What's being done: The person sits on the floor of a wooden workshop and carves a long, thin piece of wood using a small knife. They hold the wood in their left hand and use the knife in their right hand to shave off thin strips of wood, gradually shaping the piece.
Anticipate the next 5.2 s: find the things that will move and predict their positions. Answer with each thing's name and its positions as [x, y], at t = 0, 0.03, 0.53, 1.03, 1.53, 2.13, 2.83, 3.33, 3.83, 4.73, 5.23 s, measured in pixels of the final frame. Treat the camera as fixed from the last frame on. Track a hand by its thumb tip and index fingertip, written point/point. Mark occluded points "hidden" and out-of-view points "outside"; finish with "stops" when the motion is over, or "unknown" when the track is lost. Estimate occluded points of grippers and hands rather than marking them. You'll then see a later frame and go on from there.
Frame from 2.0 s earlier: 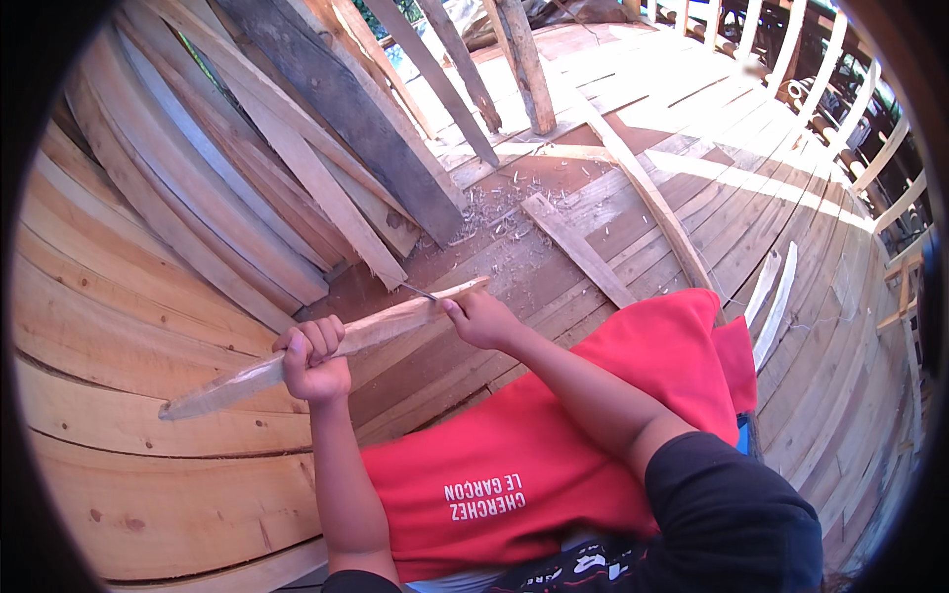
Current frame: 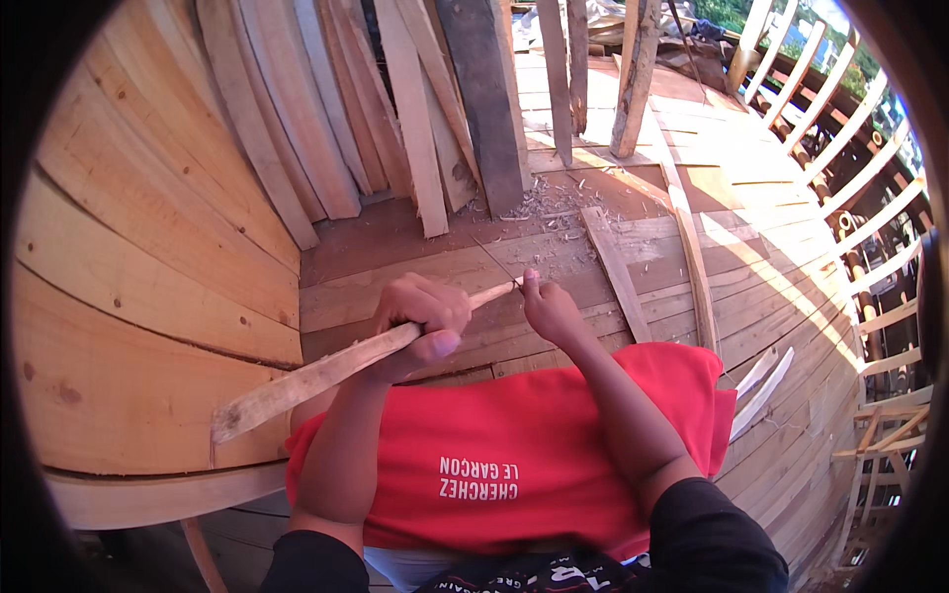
long thin tapered wooden stick: [403, 335] [407, 329] [398, 291] [419, 289] [438, 296] [433, 299] [468, 302] [470, 298] [442, 301] [446, 306] [432, 256]
small thin-bladed knife: [509, 276] [510, 275] [495, 288] [508, 266] [478, 262] [503, 265] [506, 269] [510, 265] [480, 271] [502, 276] [489, 263]
left hand: [456, 341]/[426, 343] [453, 345]/[428, 344] [288, 245]/[309, 290] [347, 275]/[348, 315] [387, 305]/[363, 326] [379, 283]/[373, 318] [434, 321]/[409, 324] [391, 343]/[393, 338] [372, 331]/[365, 349] [404, 336]/[375, 357] [372, 238]/[348, 267]
right hand: [527, 272]/[532, 301] [527, 271]/[531, 302] [513, 277]/[521, 308] [519, 270]/[522, 303] [521, 267]/[520, 296] [528, 263]/[529, 290] [521, 271]/[527, 295] [522, 266]/[524, 294] [505, 266]/[503, 298] [518, 270]/[518, 296] [506, 259]/[505, 292]

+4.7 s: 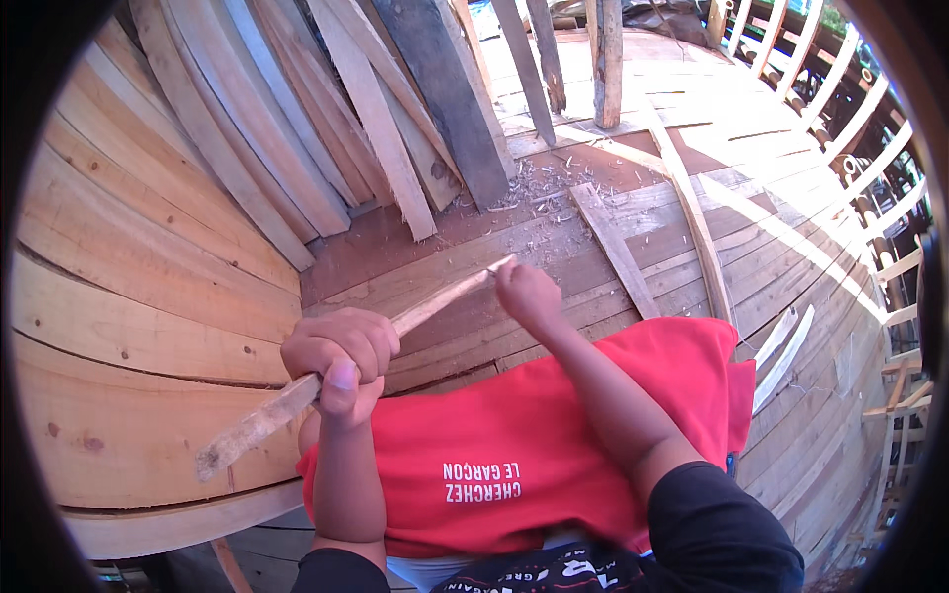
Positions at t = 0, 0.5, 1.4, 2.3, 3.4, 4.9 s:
long thin tapered wooden stick: [397, 326] [379, 277] [391, 312] [379, 320] [397, 317] [366, 319]
small thin-bladed knife: [491, 271] [472, 261] hidden [550, 262] [496, 273] [495, 264]
left hand: [351, 365]/[341, 384] [308, 274]/[304, 300] [340, 289]/[337, 320] [331, 299]/[327, 334] [328, 364]/[312, 372] [296, 344]/[295, 365]
right hand: [505, 263]/[512, 288] [487, 255]/[495, 287] [601, 300]/[609, 294] [550, 283]/[564, 301] [509, 273]/[516, 290] [500, 270]/[513, 295]

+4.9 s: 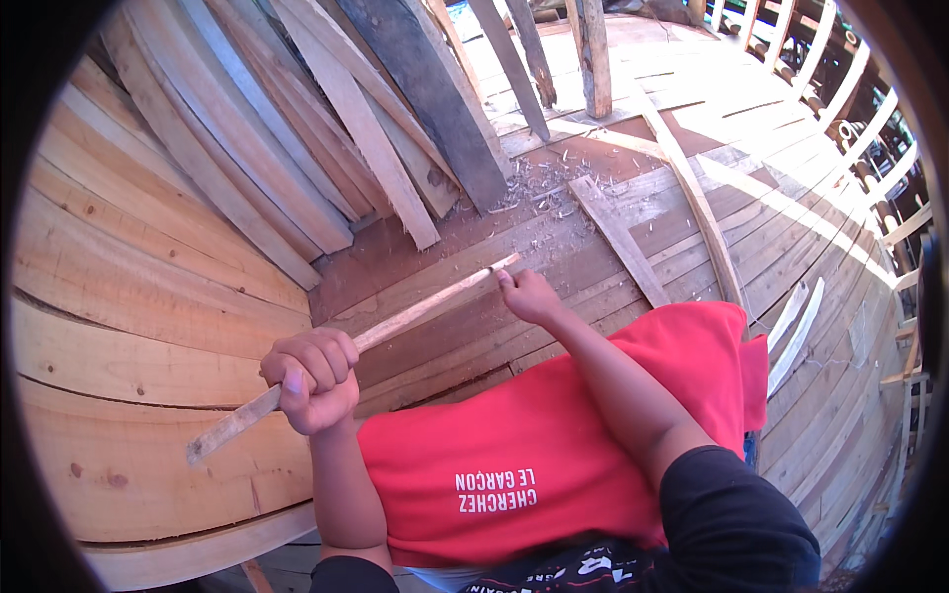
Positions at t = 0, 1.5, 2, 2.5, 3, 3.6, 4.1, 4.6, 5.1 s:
long thin tapered wooden stick: [365, 341] [363, 350] [386, 362] [371, 356] [379, 349] [370, 348] [364, 348] [379, 352] [382, 350]
small thin-bladed knife: [492, 270] [492, 269] [492, 278] [454, 287] [504, 270] [488, 276] [457, 279] [484, 281] [507, 270]
left hand: [300, 373]/[302, 391] [307, 381]/[308, 396] [343, 398]/[342, 410] [323, 390]/[320, 405] [321, 384]/[316, 399] [315, 383]/[314, 398] [308, 371]/[318, 390] [332, 380]/[334, 396] [334, 380]/[338, 398]
right hand: [497, 275]/[514, 298] [500, 271]/[517, 300] [512, 269]/[522, 296] [481, 274]/[496, 301] [517, 261]/[523, 285] [503, 267]/[510, 290] [486, 269]/[496, 296] [502, 269]/[512, 293] [520, 264]/[527, 284]

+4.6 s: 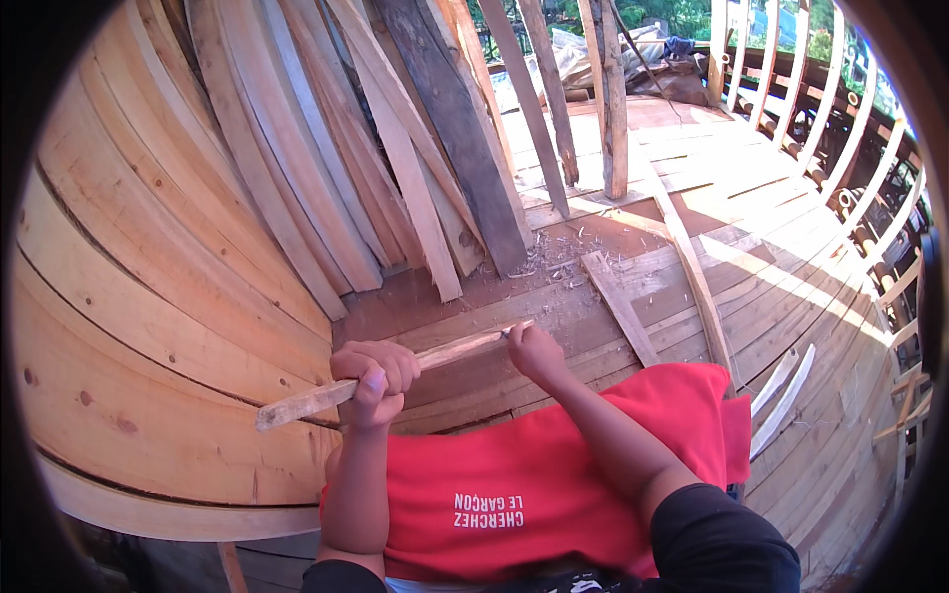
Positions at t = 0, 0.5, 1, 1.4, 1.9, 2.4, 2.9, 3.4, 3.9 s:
long thin tapered wooden stick: [421, 362] [424, 360] [410, 362] [409, 361] [416, 357] [410, 361] [403, 354] stops
small thin-bladed knife: [503, 334] [524, 326] [495, 338] [489, 340] [525, 324] [507, 332] [509, 323] [488, 331] [483, 324]
left hand: [381, 373]/[371, 394] [383, 374]/[375, 396] [371, 373]/[361, 393] [369, 374]/[361, 397] [372, 366]/[365, 388] [370, 376]/[359, 393] [351, 354]/[352, 384] stops
right hand: [520, 324]/[525, 347] [536, 322]/[539, 342] [507, 329]/[515, 346] [503, 332]/[509, 347] [538, 327]/[543, 336] [517, 324]/[524, 344] [526, 320]/[529, 342] [504, 322]/[510, 346] [501, 323]/[507, 351]

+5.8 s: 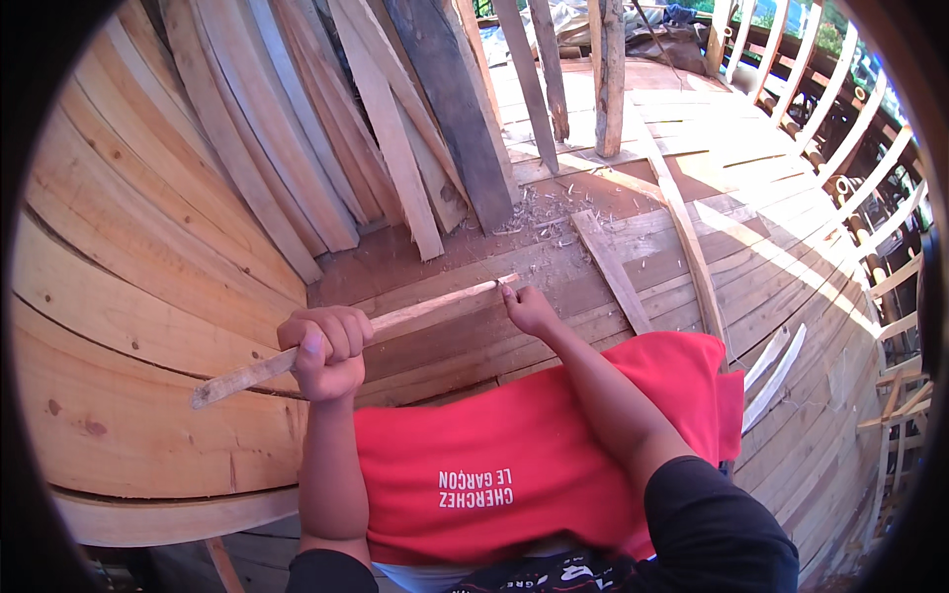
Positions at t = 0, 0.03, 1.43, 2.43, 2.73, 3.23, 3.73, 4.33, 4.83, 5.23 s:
small thin-bladed knife: [497, 282] [495, 281] [485, 289] [479, 293] [493, 290] [470, 297] [486, 290] [483, 294] [498, 287] [499, 288]
left hand: [315, 334]/[319, 360] [317, 335]/[320, 360] [334, 348]/[330, 370] [328, 351]/[324, 371] [334, 350]/[325, 370] [320, 344]/[317, 368] [324, 341]/[319, 363] stops
right hand: [495, 286]/[507, 311] [497, 285]/[508, 309] [494, 278]/[502, 303] [493, 280]/[499, 307] [505, 279]/[509, 304] [486, 285]/[488, 311] [503, 280]/[505, 305] [495, 285]/[501, 308] [512, 279]/[514, 303] [514, 279]/[516, 302]

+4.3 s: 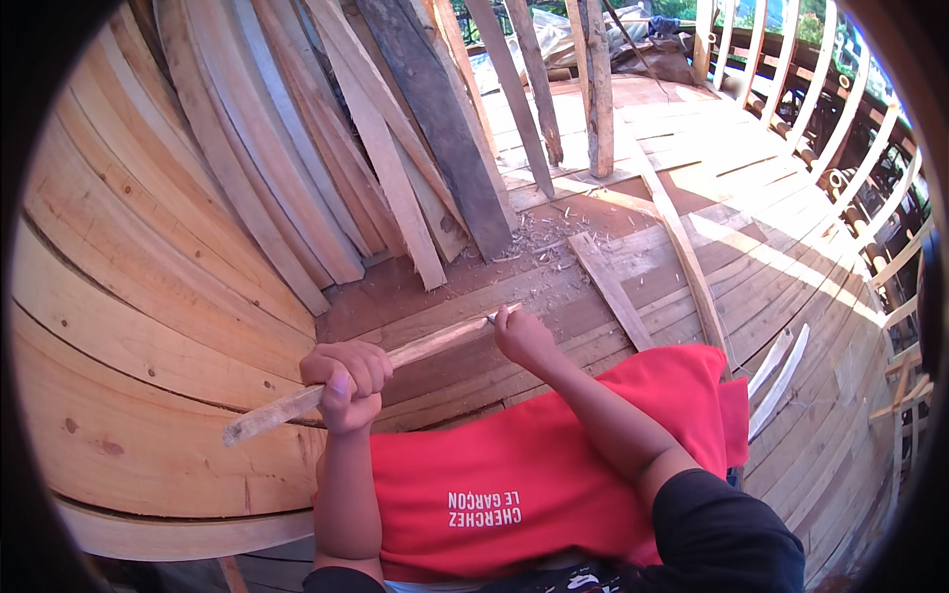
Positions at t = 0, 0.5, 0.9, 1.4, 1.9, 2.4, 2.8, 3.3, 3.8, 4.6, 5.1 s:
long thin tapered wooden stick: [396, 359] [397, 358] [397, 357] [392, 357] [392, 354] [405, 358] [401, 357] [415, 358] [421, 360] [412, 359] [409, 361]
small thin-bladed knife: [489, 319] [503, 312] [505, 312] [481, 321] [463, 312] [472, 315] [463, 318] [507, 312] [508, 312] [509, 312] [488, 321]
left hand: [343, 373]/[339, 392] [341, 369]/[338, 392] [342, 368]/[338, 391] [340, 372]/[337, 391] [334, 359]/[337, 388] [351, 364]/[348, 387] [346, 363]/[346, 389] [368, 373]/[362, 393] [374, 379]/[368, 399] [366, 374]/[356, 393] [364, 378]/[352, 397]
right hand: [500, 309]/[507, 332] [517, 303]/[519, 326] [519, 303]/[521, 325] [495, 310]/[502, 333] [491, 308]/[497, 334] [502, 311]/[504, 332] [488, 313]/[493, 332] [519, 305]/[521, 329] [520, 302]/[523, 326] [520, 306]/[525, 327] [498, 312]/[505, 331]

